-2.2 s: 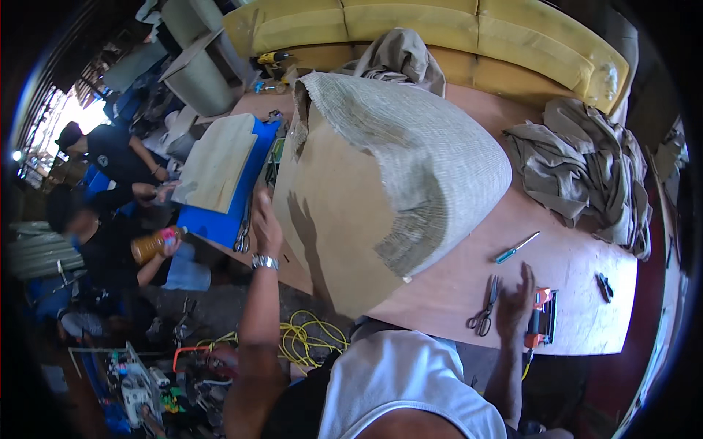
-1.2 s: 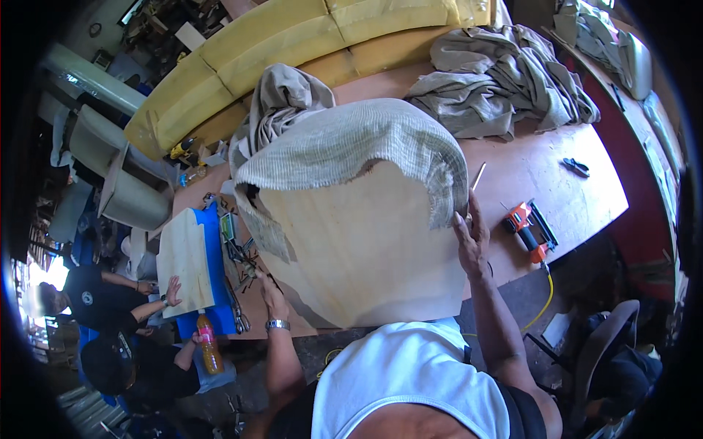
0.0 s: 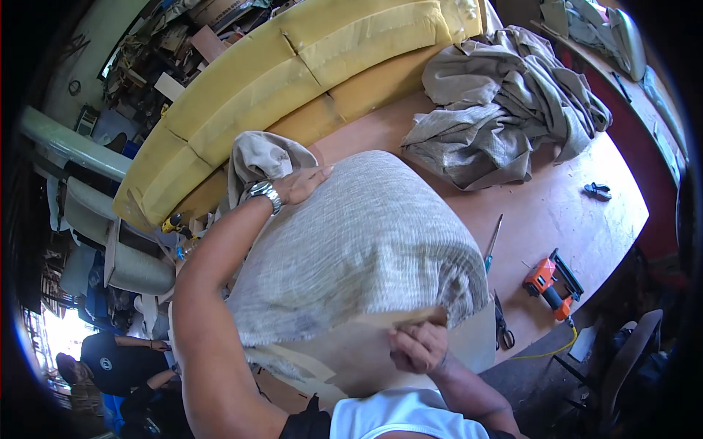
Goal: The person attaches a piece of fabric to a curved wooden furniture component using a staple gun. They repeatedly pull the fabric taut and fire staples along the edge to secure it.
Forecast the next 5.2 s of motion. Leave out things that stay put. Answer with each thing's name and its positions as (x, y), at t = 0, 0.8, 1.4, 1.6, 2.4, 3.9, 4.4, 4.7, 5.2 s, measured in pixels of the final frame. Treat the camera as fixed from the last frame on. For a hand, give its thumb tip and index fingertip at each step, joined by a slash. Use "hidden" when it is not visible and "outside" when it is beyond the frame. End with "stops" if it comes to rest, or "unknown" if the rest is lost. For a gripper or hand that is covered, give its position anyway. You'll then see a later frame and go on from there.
fabric-covered wooden chair seat: (362, 269) (367, 287) (365, 302) (363, 295) (355, 299) (408, 320) (374, 307) (368, 310) (363, 309)
orange pneumatic staple gun: (552, 284) (552, 284) (552, 284) (552, 284) (552, 284) (552, 284) (550, 277) (563, 311) (457, 320)
left hand: (328, 170)/(328, 174) (397, 199)/(409, 183) (426, 203)/(442, 187) (440, 207)/(457, 186) (449, 243)/(467, 195) (394, 247)/(397, 202) (401, 265)/(408, 200) (404, 256)/(413, 192) (412, 260)/(420, 188)
right hand: (395, 341)/(390, 331) (396, 335)/(391, 329) (457, 258)/(403, 275) (459, 254)/(413, 265) (434, 267)/(418, 286) (504, 308)/(496, 300) (543, 291)/(554, 283) (572, 325)/(552, 322) (440, 342)/(450, 337)

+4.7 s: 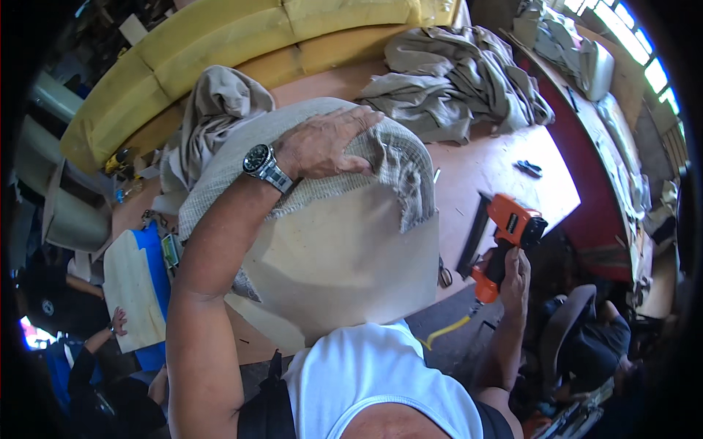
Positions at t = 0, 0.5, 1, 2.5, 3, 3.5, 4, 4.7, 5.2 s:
fabric-covered wooden chair seat: (324, 219) (327, 219) (315, 218) (312, 218) (312, 217) (314, 216) (309, 221) (315, 219) (315, 220)
orange pneumatic staple gun: (503, 236) (417, 207) (410, 213) (408, 214) (384, 211) (396, 234) (391, 233) (376, 214) (376, 221)
left hand: (362, 167)/(375, 114) (368, 172)/(381, 112) (348, 169)/(369, 113) (351, 178)/(362, 122) (347, 184)/(351, 113) (315, 82)/(318, 82) (328, 137)/(334, 118) (335, 182)/(348, 123) (313, 155)/(330, 110)
right hand: (513, 246)/(493, 249) (404, 229)/(409, 232) (395, 242)/(404, 225) (388, 240)/(394, 225) (370, 241)/(376, 220) (378, 264)/(383, 249) (374, 265)/(380, 255) (360, 240)/(371, 240) (362, 255)/(369, 244)

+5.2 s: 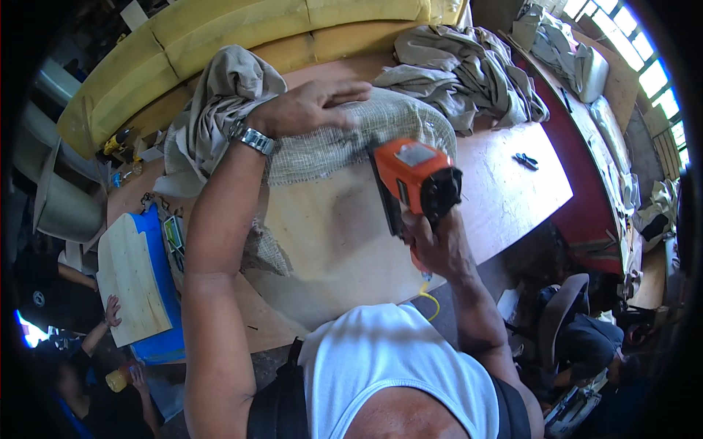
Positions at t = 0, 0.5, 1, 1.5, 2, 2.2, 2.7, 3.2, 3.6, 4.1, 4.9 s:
fabric-covered wooden chair seat: (335, 198) (330, 200) (329, 197) (332, 201) (332, 201) (332, 201) (326, 193) (333, 187) (341, 181) (357, 179) (350, 179)
orange pneumatic staple gun: (415, 187) (410, 209) (419, 176) (402, 174) (387, 186) (408, 221) (432, 266) (435, 280) (433, 275) (427, 273) (476, 192)
left hand: (356, 124)/(368, 88) (357, 109)/(355, 97) (361, 153)/(365, 104) (326, 78)/(325, 65) (281, 50)/(299, 62) (302, 63)/(306, 74) (363, 89)/(350, 93) (386, 89)/(373, 93) (407, 99)/(397, 100) (415, 100)/(405, 101) (413, 147)/(408, 95)
right hand: (400, 219)/(403, 211) (401, 241)/(402, 239) (406, 203)/(406, 205) (387, 205)/(392, 205) (371, 218)/(379, 211) (401, 253)/(406, 242) (433, 295)/(436, 276) (435, 310)/(436, 287) (430, 301)/(434, 288) (429, 304)/(433, 277) (472, 229)/(470, 224)

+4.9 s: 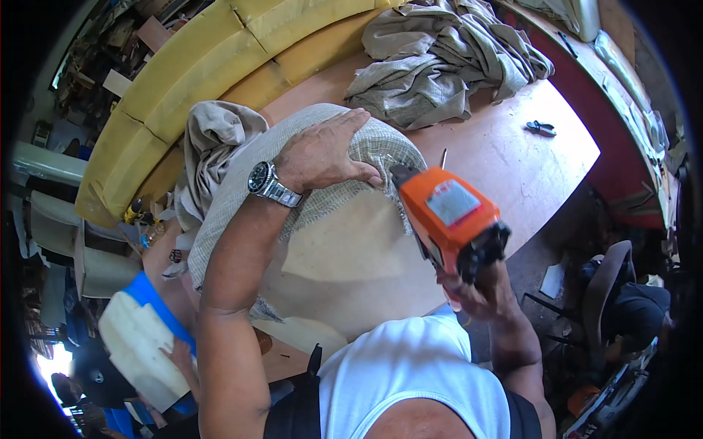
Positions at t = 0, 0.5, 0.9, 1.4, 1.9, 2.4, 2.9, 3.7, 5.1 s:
fabric-covered wooden chair seat: (324, 222) (314, 226) (332, 221) (333, 225) (314, 228) (307, 231) (335, 226) (303, 234) (325, 247)
orange pneumatic staple gun: (448, 222) (424, 187) (442, 236) (426, 242) (437, 199) (434, 212) (430, 244) (421, 192) (417, 269)
left hand: (376, 174)/(361, 113) (378, 181)/(354, 114) (332, 106)/(330, 106) (359, 130)/(355, 114) (375, 172)/(354, 115) (353, 166)/(342, 122) (349, 118)/(348, 112) (368, 175)/(352, 117) (339, 133)/(322, 134)
right hand: (444, 271)/(444, 261) (411, 222)/(421, 220) (438, 267)/(439, 266) (422, 282)/(424, 270) (425, 240)/(431, 239) (426, 246)/(433, 245) (420, 282)/(426, 274) (404, 233)/(416, 231) (420, 307)/(424, 285)

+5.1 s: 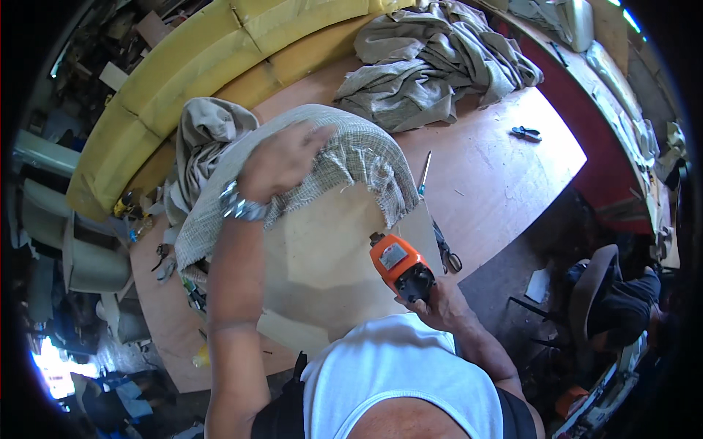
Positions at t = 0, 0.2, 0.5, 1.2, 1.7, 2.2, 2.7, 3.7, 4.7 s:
fabric-covered wooden chair seat: (313, 217) (313, 217) (313, 217) (302, 245) (301, 241) (280, 243) (238, 260) (215, 208) (252, 206)
orange pneumatic staple gun: (400, 266) (403, 265) (403, 274) (488, 239) (473, 231) stops
left hand: (330, 128)/(314, 129) (448, 163)/(443, 151) (321, 219)/(318, 184) (245, 261)/(227, 257) (233, 273)/(221, 269) (235, 281)/(232, 266) (222, 276)/(236, 261) (198, 242)/(208, 212) (219, 178)/(233, 161)
right hand: (402, 302)/(406, 281) (403, 305)/(406, 274) (412, 302)/(413, 275) (459, 219)/(469, 200) (450, 175)/(458, 160) (239, 263)/(242, 237) (229, 236)/(240, 242) (222, 262)/(214, 238) (224, 271)/(217, 262)

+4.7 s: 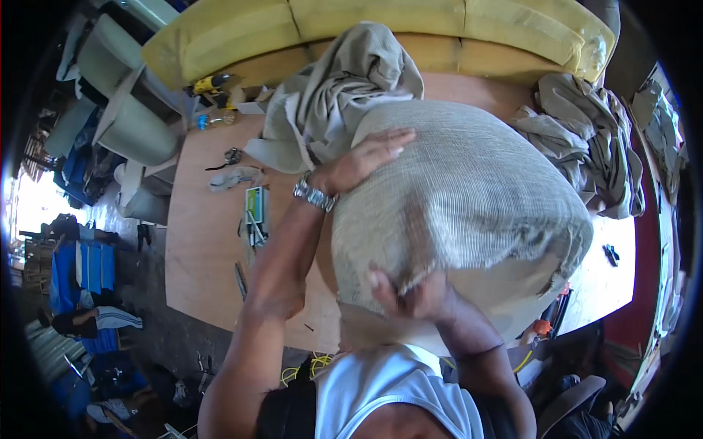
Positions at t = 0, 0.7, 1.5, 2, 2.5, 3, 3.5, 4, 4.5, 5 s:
fabric-covered wooden chair seat: (456, 225) (454, 245) (456, 242) (461, 247) (459, 240) (459, 239) (461, 246) (460, 236) (468, 226) (498, 259)
orange pneumatic staple gun: (551, 315) (551, 315) (557, 293) (541, 350) (442, 311) (481, 330) (485, 326) (489, 344) (487, 352) (481, 342)
left hand: (395, 146)/(412, 133) (381, 211)/(390, 151) (397, 216)/(390, 156) (408, 228)/(415, 167) (415, 234)/(420, 167) (395, 258)/(363, 185) (419, 228)/(453, 199) (353, 85)/(363, 95) (426, 116)/(425, 110) (467, 179)/(476, 151)
right hand: (377, 281)/(372, 266) (383, 250)/(374, 263) (546, 307)/(550, 309) (514, 374)/(514, 365) (419, 338)/(434, 323) (453, 353)/(469, 340) (459, 353)/(468, 345) (462, 371)/(476, 360) (460, 373)/(469, 368) (456, 368)/(469, 357)

